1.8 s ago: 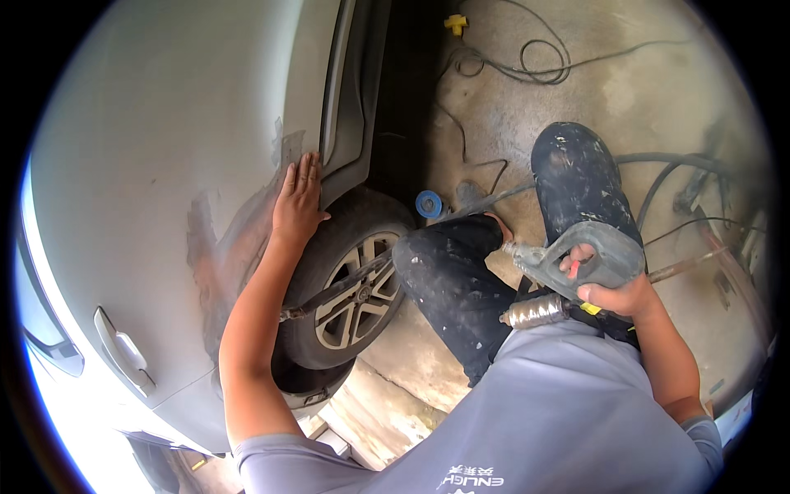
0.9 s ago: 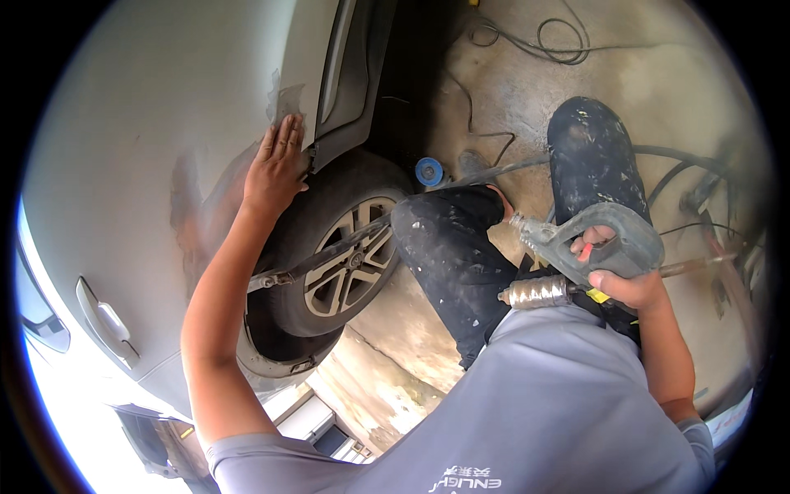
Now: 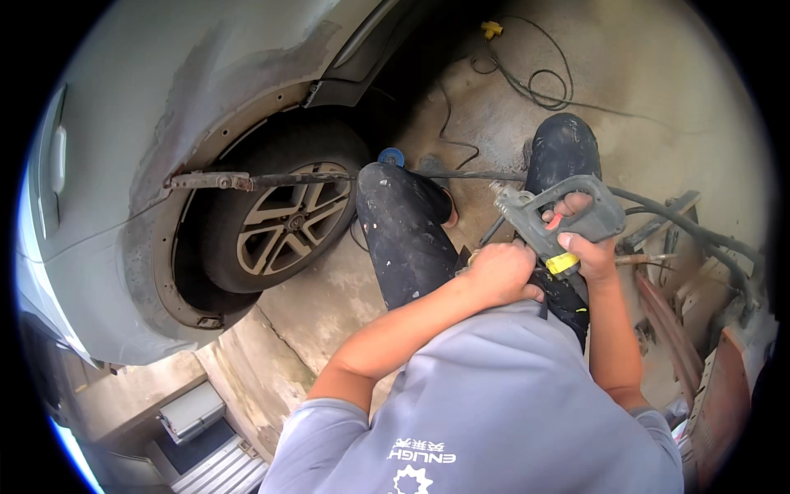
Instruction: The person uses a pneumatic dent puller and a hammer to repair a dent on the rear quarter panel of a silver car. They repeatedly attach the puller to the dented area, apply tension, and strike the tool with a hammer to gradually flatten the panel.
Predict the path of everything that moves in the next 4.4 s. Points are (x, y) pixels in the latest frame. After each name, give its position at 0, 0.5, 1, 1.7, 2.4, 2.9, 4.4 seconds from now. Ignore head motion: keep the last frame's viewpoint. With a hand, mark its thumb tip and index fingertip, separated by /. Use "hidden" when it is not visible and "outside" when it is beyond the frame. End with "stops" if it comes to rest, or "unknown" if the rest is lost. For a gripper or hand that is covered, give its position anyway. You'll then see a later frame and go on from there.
steel slide hammer with ribbed weight: (538, 263) (467, 252) (430, 192) (431, 180) (441, 180) (442, 177) (423, 188)
grey spot welding gun with red trigger: (558, 220) (594, 292) (540, 274) (539, 271) (551, 268) (550, 269) (556, 257)
left hand: (535, 299)/(521, 266) (483, 216)/(488, 227) (388, 141)/(417, 161) (386, 133)/(416, 150) (392, 131)/(423, 149) (393, 131)/(424, 148) (386, 135)/(410, 158)
right hand: (566, 243)/(566, 200) (627, 315)/(628, 256) (571, 291)/(572, 259) (564, 282)/(566, 256) (578, 279)/(580, 245) (576, 280)/(584, 257) (582, 265)/(589, 248)

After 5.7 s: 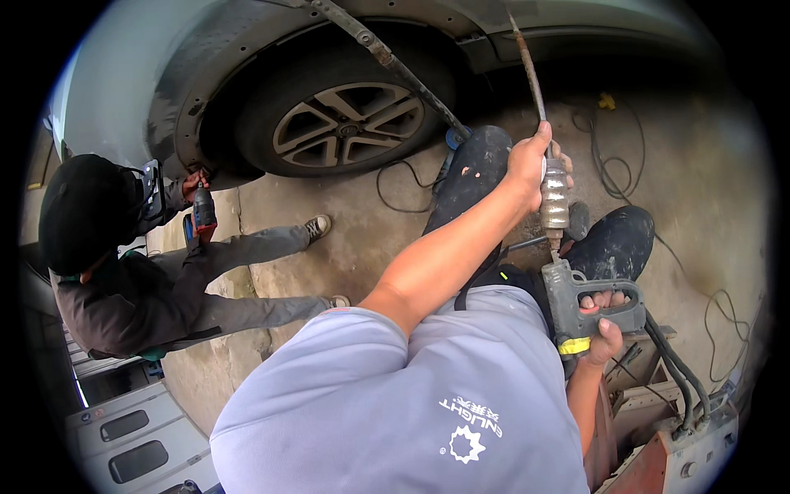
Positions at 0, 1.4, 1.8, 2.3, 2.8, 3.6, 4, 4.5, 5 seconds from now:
steel slide hammer with ribbed weight: (554, 188) (523, 186) (531, 187) (535, 184) (548, 186) (549, 186) (548, 184) (524, 183) (530, 183)
left hand: (540, 119)/(554, 152) (518, 126)/(529, 158) (532, 127)/(535, 156) (533, 125)/(537, 153) (542, 126)/(550, 155) (539, 123)/(551, 154) (545, 127)/(551, 152) (520, 125)/(532, 156) (524, 120)/(531, 152)

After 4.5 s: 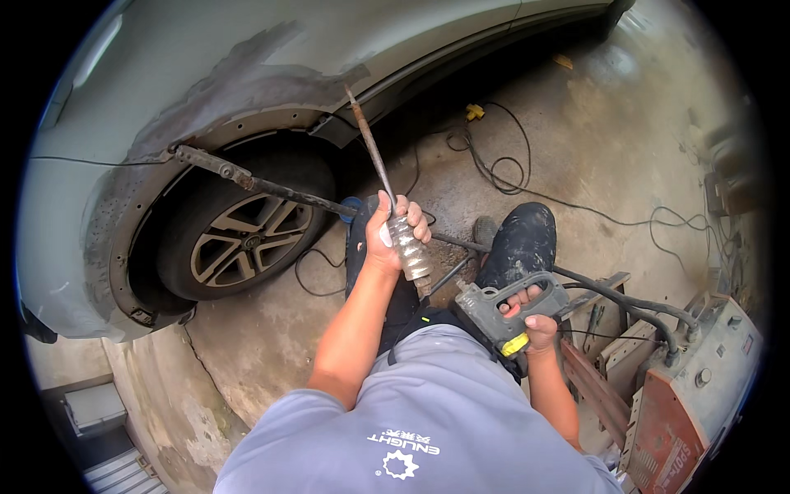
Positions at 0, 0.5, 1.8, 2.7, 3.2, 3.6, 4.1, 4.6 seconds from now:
steel slide hammer with ribbed weight: (404, 240) (408, 238) (416, 237) (403, 204) (424, 231) (413, 239) stops
left hand: (381, 190)/(402, 213) (382, 186)/(399, 210) (387, 185)/(405, 208) (367, 151)/(391, 170) (397, 185)/(417, 204) (391, 189)/(405, 212) (383, 190)/(399, 212) (383, 186)/(400, 208)

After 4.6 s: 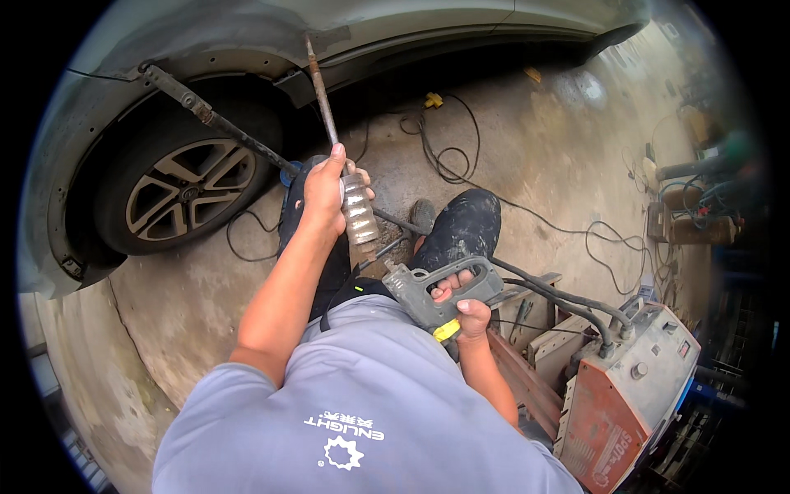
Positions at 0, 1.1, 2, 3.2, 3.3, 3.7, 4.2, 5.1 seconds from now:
steel slide hammer with ribbed weight: (355, 200) (362, 200) (352, 202) (350, 205) (353, 203) (360, 203) (357, 199) (378, 242)
grey spot welding gun with red trigger: (438, 293) (436, 292) (438, 290) (434, 299) (435, 297) (438, 294) (437, 295) (465, 308)
left hand: (338, 143)/(351, 168) (341, 143)/(357, 167) (330, 147)/(349, 172) (328, 146)/(344, 172) (330, 145)/(346, 171) (334, 144)/(353, 169) (330, 144)/(350, 166) (352, 178)/(371, 205)
right hand: (464, 304)/(463, 280) (464, 304)/(467, 276) (463, 300)/(467, 283) (459, 313)/(459, 278) (459, 312)/(461, 275) (465, 307)/(466, 273) (463, 305)/(468, 289) (489, 325)/(493, 303)

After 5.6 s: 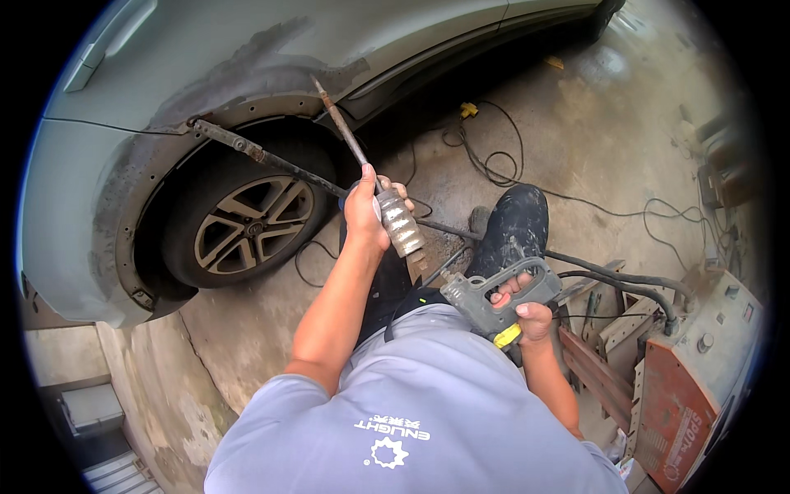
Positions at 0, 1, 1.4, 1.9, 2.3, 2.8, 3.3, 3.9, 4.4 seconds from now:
steel slide hammer with ribbed weight: (396, 215) (396, 214) (401, 212) (407, 210) (411, 210) (411, 196) (391, 168) (471, 273) (423, 214)
grey spot welding gun with red trigger: (496, 299) (493, 299) (490, 292) (493, 291) (493, 297) (500, 298) (502, 288) (537, 349) (501, 297)
right hand: (522, 310)/(521, 279) (519, 312)/(516, 280) (519, 303)/(519, 278) (519, 302)/(523, 272) (519, 304)/(530, 290) (527, 310)/(533, 292) (529, 299)/(531, 274) (554, 359)/(556, 320) (530, 310)/(534, 289)

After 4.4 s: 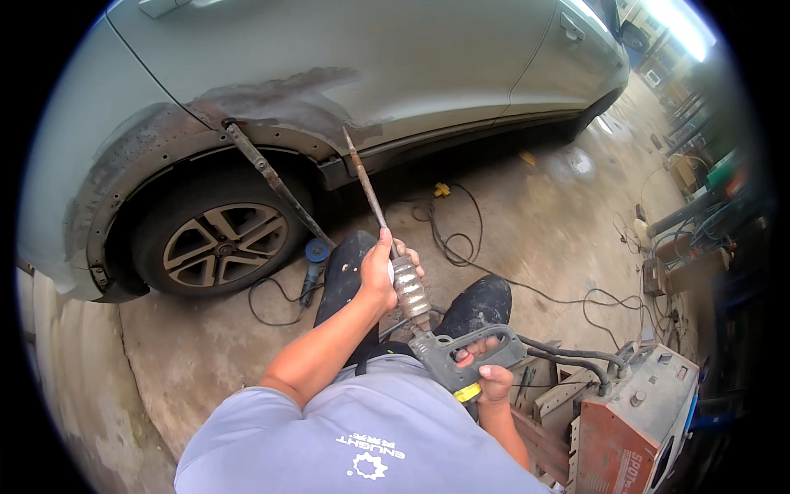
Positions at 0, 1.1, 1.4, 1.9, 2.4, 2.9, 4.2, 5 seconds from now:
steel slide hammer with ribbed weight: (406, 279) (412, 266) (411, 265) (414, 265) (413, 267) (391, 224) (392, 275) (397, 271)
grey spot welding gun with red trigger: (462, 357) (469, 343) (469, 342) (472, 343) (470, 342) (470, 341) (471, 347) (466, 349)
left hand: (381, 229)/(399, 252) (388, 216)/(403, 240) (386, 216)/(401, 240) (385, 216)/(402, 239) (383, 215)/(403, 238) (365, 173)/(390, 190) (367, 221)/(383, 248) (370, 216)/(389, 242)
right hand: (486, 369)/(490, 352) (492, 352)/(497, 330) (493, 353)/(497, 332) (495, 355)/(503, 335) (494, 348)/(500, 334) (496, 350)/(499, 335) (497, 360)/(498, 333) (492, 360)/(492, 338)

